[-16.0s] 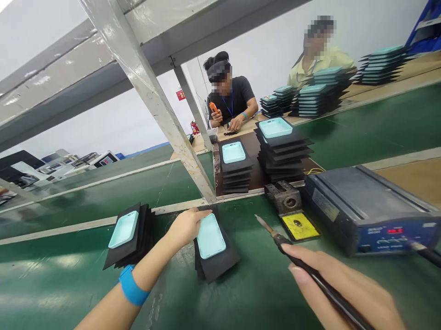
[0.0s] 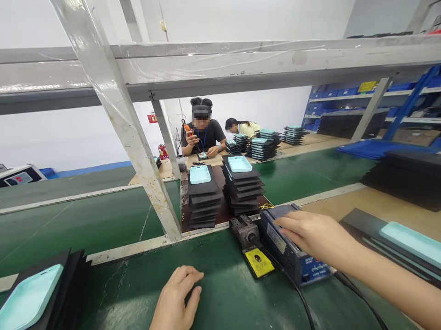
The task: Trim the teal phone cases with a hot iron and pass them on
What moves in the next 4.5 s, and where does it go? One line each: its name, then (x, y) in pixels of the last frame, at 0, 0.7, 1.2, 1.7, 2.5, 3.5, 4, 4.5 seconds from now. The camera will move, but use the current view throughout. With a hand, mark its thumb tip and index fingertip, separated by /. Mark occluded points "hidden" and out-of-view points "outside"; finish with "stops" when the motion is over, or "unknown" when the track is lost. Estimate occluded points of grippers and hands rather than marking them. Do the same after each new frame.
medium stack of teal cases and black sheets: (203, 195) (203, 195) (204, 196) (204, 197) (205, 188) (206, 172) stops
left hand: (199, 287)/(206, 283) (191, 240)/(198, 241) (199, 234)/(204, 225) (205, 249)/(206, 233) (218, 231)/(207, 216) (216, 208)/(223, 207) (221, 194)/(227, 195) (219, 182)/(232, 190)
right hand: (282, 224)/(286, 227) (268, 218)/(272, 215) (272, 228)/(277, 235) (292, 252)/(274, 251) (289, 233)/(289, 240) (282, 210)/(289, 216) unknown

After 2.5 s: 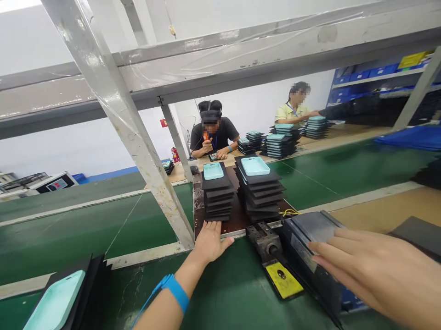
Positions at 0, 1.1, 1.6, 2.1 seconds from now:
medium stack of teal cases and black sheets: (217, 192) (218, 174) stops
left hand: (233, 237)/(221, 220) (230, 212)/(238, 210) (235, 196)/(242, 197) (232, 184)/(247, 192)
right hand: (323, 252)/(323, 260) (310, 219)/(319, 226) unknown

